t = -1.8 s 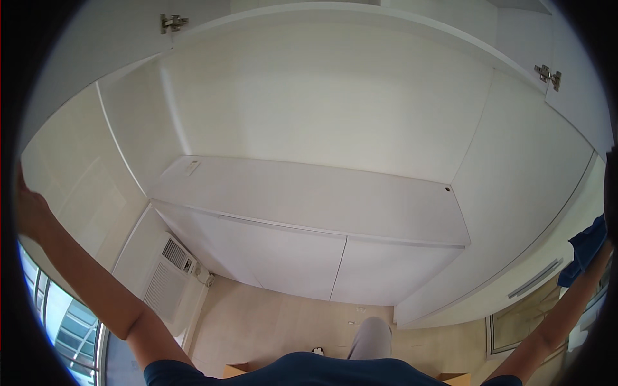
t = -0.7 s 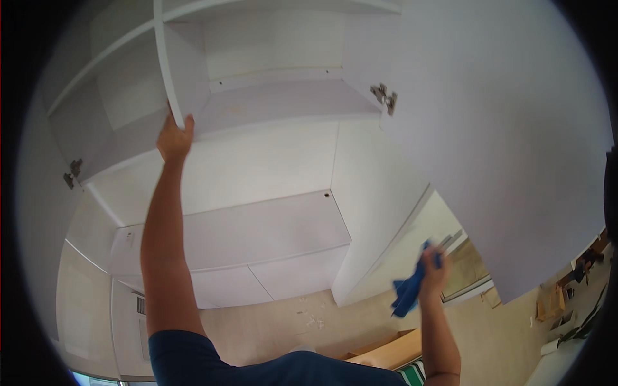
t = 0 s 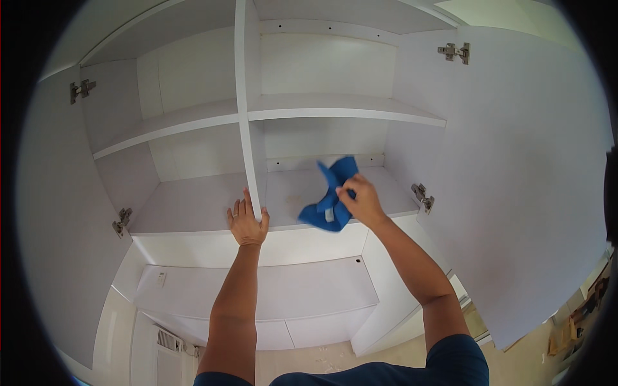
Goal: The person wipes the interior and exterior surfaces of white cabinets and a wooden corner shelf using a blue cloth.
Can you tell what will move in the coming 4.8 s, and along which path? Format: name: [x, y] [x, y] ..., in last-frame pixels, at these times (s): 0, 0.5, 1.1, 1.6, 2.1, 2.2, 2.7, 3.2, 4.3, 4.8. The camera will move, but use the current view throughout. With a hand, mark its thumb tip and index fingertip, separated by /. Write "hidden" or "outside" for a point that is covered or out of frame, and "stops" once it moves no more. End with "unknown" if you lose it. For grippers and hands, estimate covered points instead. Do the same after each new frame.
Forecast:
blue cloth: [329, 196] [345, 197] [405, 107] [296, 99] [293, 153] [285, 182] [348, 189] [292, 200] [385, 173] [435, 278]
left hand: [262, 210]/[243, 189] [263, 209]/[246, 191] [263, 212]/[245, 193] [266, 212]/[248, 194] [267, 208]/[247, 189] [266, 208]/[246, 189] [275, 206]/[256, 186] [273, 206]/[254, 187] [268, 208]/[251, 193] [268, 206]/[251, 190]
right hand: [339, 189]/[346, 189] [353, 181]/[354, 174] [394, 102]/[405, 111] [262, 97]/[273, 98] [303, 162]/[293, 150] [288, 197]/[284, 186] [336, 194]/[340, 189] [292, 203]/[291, 196] [381, 168]/[385, 167] [425, 258]/[433, 249]

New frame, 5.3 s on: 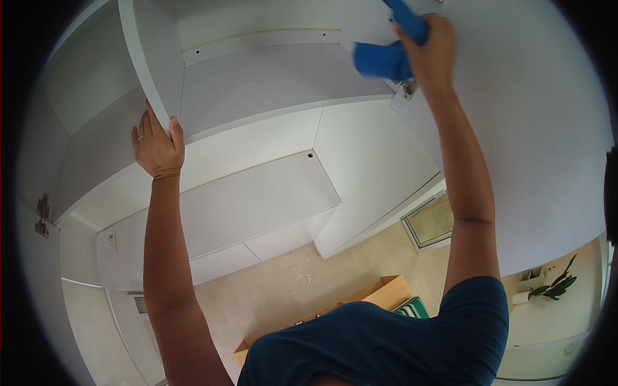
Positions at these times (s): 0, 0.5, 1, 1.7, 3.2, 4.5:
blue cloth: [388, 53] [280, 55] [336, 56] [341, 69] [214, 104] [335, 41]
right hand: [381, 35]/[407, 31] [282, 58]/[289, 49] [327, 46]/[337, 38] [355, 73]/[359, 73] [229, 91]/[216, 89] [332, 42]/[338, 40]

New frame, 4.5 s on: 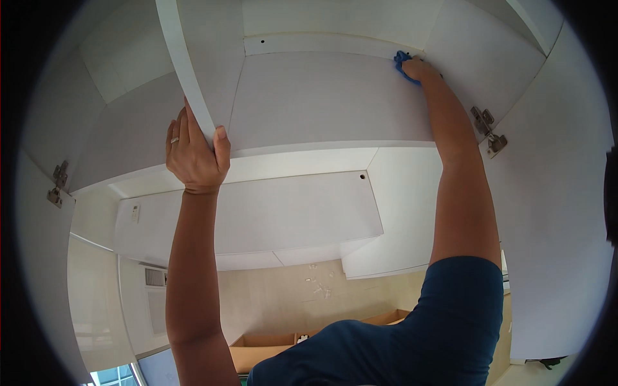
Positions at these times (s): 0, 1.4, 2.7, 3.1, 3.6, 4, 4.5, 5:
blue cloth: [405, 64] [221, 150] [134, 92] [97, 136] [180, 146] hidden outside hidden
left hand: [218, 123]/[194, 102] [137, 280]/[114, 264] [78, 166]/[60, 152] [78, 166]/[60, 155] [84, 157]/[68, 144] [86, 158]/[71, 144] [89, 163]/[74, 146] [90, 166]/[74, 144]
right hand: [402, 64]/[407, 63] [219, 148]/[210, 128] [128, 100]/[141, 89] [86, 167]/[88, 157] [197, 161]/[174, 143] unknown

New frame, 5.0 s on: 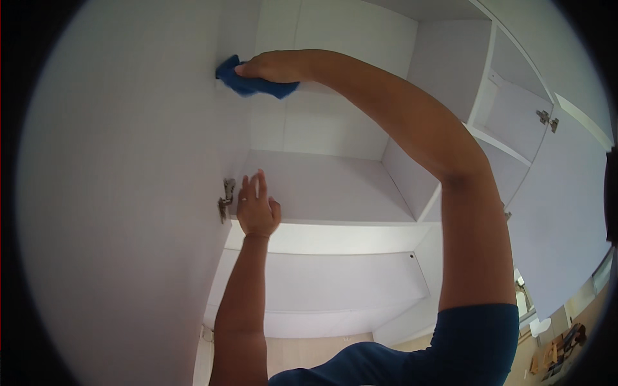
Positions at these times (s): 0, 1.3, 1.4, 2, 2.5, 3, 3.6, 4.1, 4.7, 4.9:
blue cloth: [247, 82] [413, 160] [380, 191] [280, 155] [261, 176] [378, 202] [436, 327] [527, 328] [506, 335] [500, 299]
wide white cabinet door, left-hinged: [116, 193] [116, 193] [116, 193] [116, 193] [116, 193] [116, 193] [143, 185] [121, 196] [120, 204] [119, 206]
wide white cabinet door, right-hinged: [560, 212] [560, 212] [560, 212] [560, 212] [560, 212] [560, 212] [560, 212] [548, 233] [548, 249] [548, 249]
left hand: [269, 200]/[262, 171] [260, 197]/[249, 169] [263, 197]/[251, 170] [272, 197]/[261, 167] [264, 195]/[246, 174] [262, 185]/[248, 164] [130, 372]/[126, 354] [113, 383]/[98, 360] outside/[102, 367] outside/[101, 371]
right hand: [242, 74]/[249, 77] [414, 170]/[415, 152] [383, 190]/[388, 177] [280, 156]/[283, 151] [240, 195]/[240, 184] [378, 200]/[380, 197] [442, 312]/[435, 314] [539, 319]/[537, 314] [515, 324]/[511, 324] [506, 290]/[503, 287]

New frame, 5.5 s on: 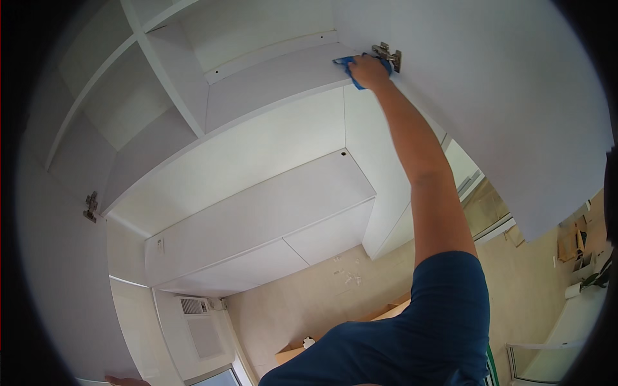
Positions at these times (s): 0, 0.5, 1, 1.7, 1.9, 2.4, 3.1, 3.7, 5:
blue cloth: [358, 70] [252, 95] [290, 66] [436, 120] [578, 219] [539, 248] [216, 205] [283, 298] [166, 29]
wide white cabinet door, left-hinged: [60, 265] [68, 263] [67, 262] [51, 136] [61, 122] [99, 106] [118, 120] stops
wide white cabinet door, right-hinged: [507, 106] [507, 106] [507, 106] [507, 106] [516, 40] [539, 30] [224, 16] stops
left hand: [105, 374]/[103, 369] [109, 371]/[107, 367] [115, 378]/[111, 375] [171, 229]/[121, 237] [182, 181]/[141, 176] [214, 136]/[183, 111] [193, 230]/[197, 194] [281, 262]/[277, 249] [147, 177]/[123, 159]
right hand: [354, 65]/[358, 62] [236, 100]/[242, 101] [273, 79]/[279, 75] [442, 108]/[446, 88] [585, 205]/[595, 194] [542, 225]/[550, 212] [219, 187]/[208, 179] [295, 291]/[282, 267] [148, 33]/outside

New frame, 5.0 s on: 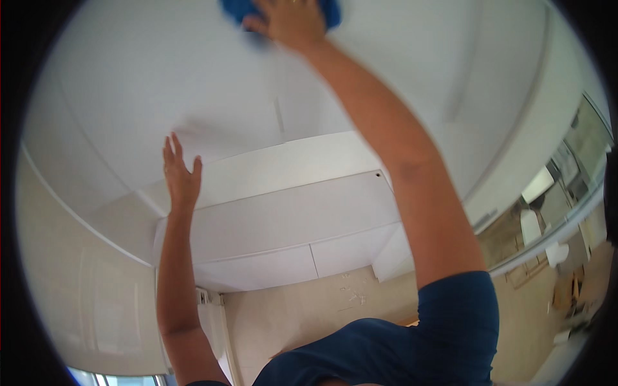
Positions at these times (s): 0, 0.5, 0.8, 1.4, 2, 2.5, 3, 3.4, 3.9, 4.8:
blue cloth: [275, 14] [236, 130] outside [116, 137] [129, 169] [124, 168] [109, 185] [111, 149] [108, 93] [105, 97]
narrow white cabinet door: [63, 154] [63, 154] [63, 154] [63, 154] [63, 154] [63, 154] [63, 154] [63, 154] [70, 206] [45, 271]
left hand: [200, 155]/[179, 130] [208, 281]/[189, 270] [203, 324]/[190, 317] [195, 335]/[185, 330] [207, 366]/[198, 365] [164, 383]/outside unknown
right hand: [255, 11]/outside [236, 148]/[216, 143] outside [119, 145]/[110, 144] [134, 179]/[117, 173] [128, 185]/[110, 173] [115, 193]/[100, 195] [115, 155]/[99, 149] [102, 107]/[94, 87] [107, 106]/[92, 101]

